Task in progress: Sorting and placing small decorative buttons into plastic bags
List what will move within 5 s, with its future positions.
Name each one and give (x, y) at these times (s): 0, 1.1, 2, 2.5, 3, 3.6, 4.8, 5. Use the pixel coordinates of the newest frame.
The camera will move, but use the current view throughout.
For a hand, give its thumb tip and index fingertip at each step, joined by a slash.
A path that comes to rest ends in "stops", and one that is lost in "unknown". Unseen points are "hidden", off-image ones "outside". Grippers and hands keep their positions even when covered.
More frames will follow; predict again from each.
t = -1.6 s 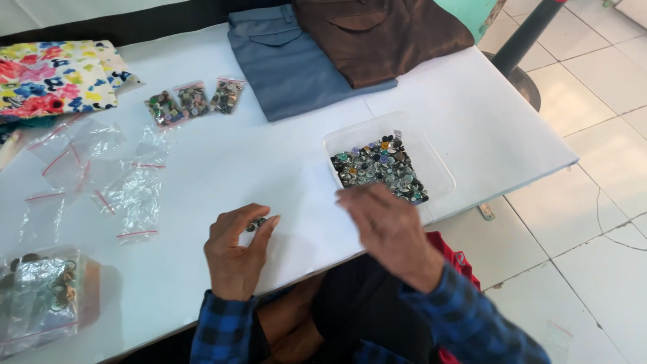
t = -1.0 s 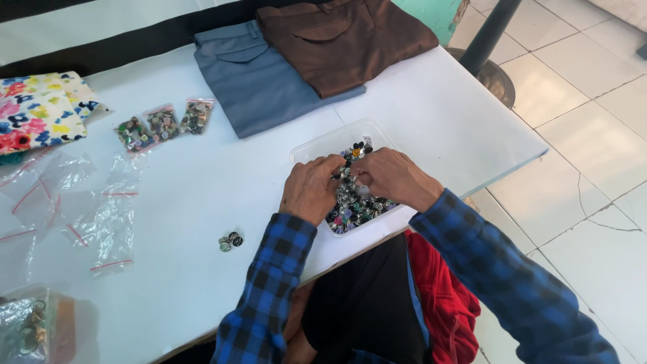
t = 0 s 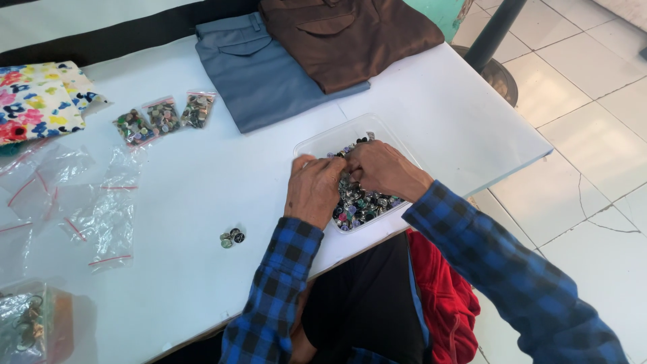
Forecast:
left hand: (338, 173)/(343, 171) (319, 178)/(318, 181) (229, 255)/(225, 252) (229, 253)/(218, 250) (232, 257)/(214, 255) (313, 201)/(313, 198) (346, 161)/(349, 162) (357, 158)/(361, 161)
right hand: (358, 174)/(354, 177) (331, 172)/(323, 162) (241, 247)/(231, 245) (243, 244)/(235, 230) (238, 246)/(247, 228) (373, 164)/(358, 167) (373, 157)/(364, 161) (375, 157)/(366, 160)

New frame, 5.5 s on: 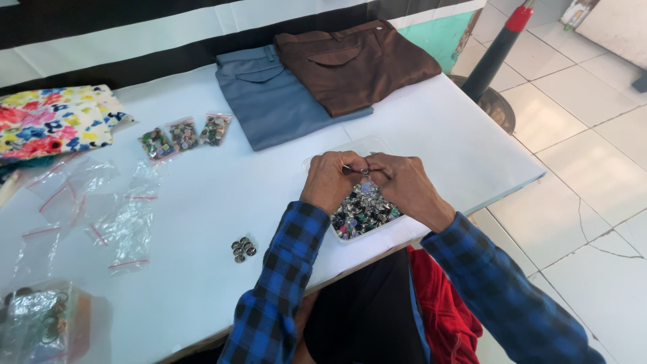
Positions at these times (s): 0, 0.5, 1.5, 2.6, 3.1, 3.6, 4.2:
small clear zip bag with red seal: (130, 247) (130, 247) (130, 247) (131, 236) (148, 245) (160, 241) (155, 252)
left hand: (365, 177)/(369, 170) (252, 226)/(243, 217) (238, 269)/(227, 259) (133, 255)/(131, 260) (100, 266)/(102, 268) (123, 274)/(128, 269) (133, 268)/(133, 273)
right hand: (376, 174)/(364, 165) (299, 212)/(294, 208) (247, 262)/(242, 249) (144, 267)/(118, 227) (119, 268)/(124, 251) (133, 248)/(150, 220) (128, 269)/(112, 256)

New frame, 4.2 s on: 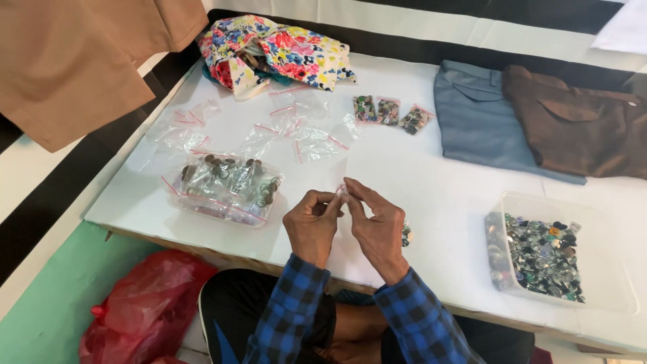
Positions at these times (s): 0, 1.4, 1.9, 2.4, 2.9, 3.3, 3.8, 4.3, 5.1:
small clear zip bag with red seal: (342, 192) (390, 191) (404, 207) (403, 221) (383, 218) (384, 216) (384, 213) (379, 215) (375, 215)
left hand: (340, 195)/(340, 199) (384, 198)/(381, 192) (405, 216)/(406, 211) (400, 215)/(404, 214) (381, 224)/(381, 201) (387, 221)/(388, 201) (388, 221)/(387, 199) (382, 219)/(381, 198) (378, 219)/(379, 198)
right hand: (345, 195)/(344, 179) (415, 212)/(404, 211) (429, 219)/(424, 222) (426, 223)/(420, 211) (415, 238)/(409, 232) (418, 235)/(413, 235) (420, 213)/(412, 206) (415, 198)/(409, 194) (429, 202)/(420, 197)

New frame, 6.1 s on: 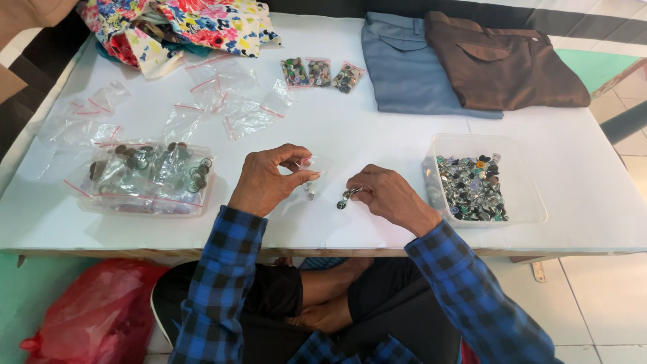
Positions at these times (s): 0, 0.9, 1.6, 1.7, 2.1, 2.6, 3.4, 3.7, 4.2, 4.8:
small clear zip bag with red seal: (314, 178) (318, 181) (309, 181) (312, 181) (310, 182) (323, 170) (330, 167) (336, 153) (327, 150) (315, 156)
bunch of dark metallic buttons: (348, 196) (318, 192) (308, 191) (310, 191) (311, 191) (321, 182) (328, 176) (326, 161) (319, 157) (315, 167)
left hand: (316, 178)/(310, 157) (322, 180)/(316, 160) (317, 178)/(311, 158) (318, 178)/(312, 158) (320, 178)/(312, 158) (330, 153)/(324, 150) (327, 158)/(315, 145) (328, 170)/(317, 146) (317, 165)/(307, 140) (317, 168)/(305, 148)
right hand: (354, 194)/(348, 187) (332, 159)/(325, 151) (350, 180)/(345, 173) (349, 163)/(341, 156) (329, 169)/(323, 136) (333, 171)/(333, 132) (341, 148)/(339, 147) (349, 141)/(347, 142) (340, 145)/(341, 141) (331, 147)/(333, 147)

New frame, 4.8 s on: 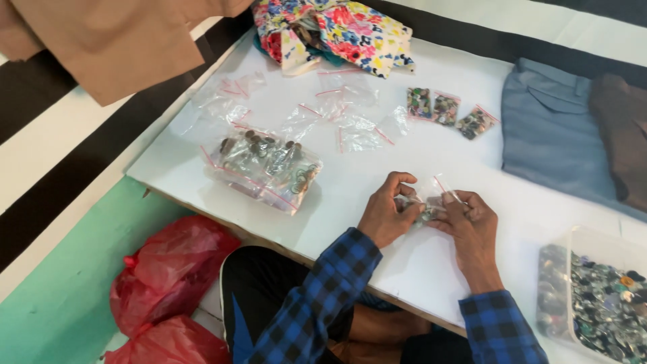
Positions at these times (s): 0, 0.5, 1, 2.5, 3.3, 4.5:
small clear zip bag with red seal: (429, 200) (426, 209) (350, 192) (274, 172) (283, 180) (283, 180)
bunch of dark metallic buttons: (420, 209) (420, 221) (343, 207) (272, 181) hidden hidden
left hand: (420, 210)/(414, 185) (417, 216)/(415, 207) (330, 207)/(318, 209) (275, 184)/(256, 170) (422, 228)/(421, 217) (597, 290)/(606, 273)
right hand: (446, 195)/(445, 195) (442, 199)/(440, 196) (361, 176)/(365, 177) (282, 161)/(274, 145) (432, 190)/(425, 185) (637, 296)/(624, 283)

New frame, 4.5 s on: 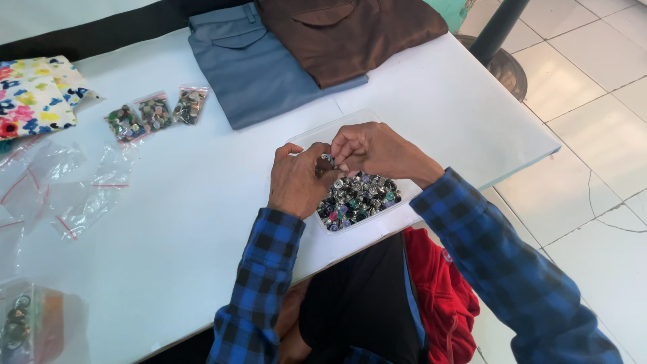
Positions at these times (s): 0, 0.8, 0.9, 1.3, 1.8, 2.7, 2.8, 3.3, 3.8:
few small shiny buttons: (329, 161) (334, 163) (336, 163) (335, 161) (222, 208) (220, 225) stops
left hand: (336, 175)/(333, 158) (329, 167)/(331, 166) (329, 168)/(332, 166) (328, 166)/(330, 163) (220, 213)/(215, 211) (218, 228)/(214, 225) (220, 229)/(214, 224) (225, 230)/(209, 221) (333, 175)/(340, 171)
right hand: (344, 165)/(333, 162) (349, 161)/(334, 166) (350, 161)/(334, 166) (346, 160)/(333, 163) (239, 202)/(222, 204) (231, 223)/(218, 220) (231, 223)/(218, 218) (227, 231)/(219, 207) (374, 156)/(374, 163)

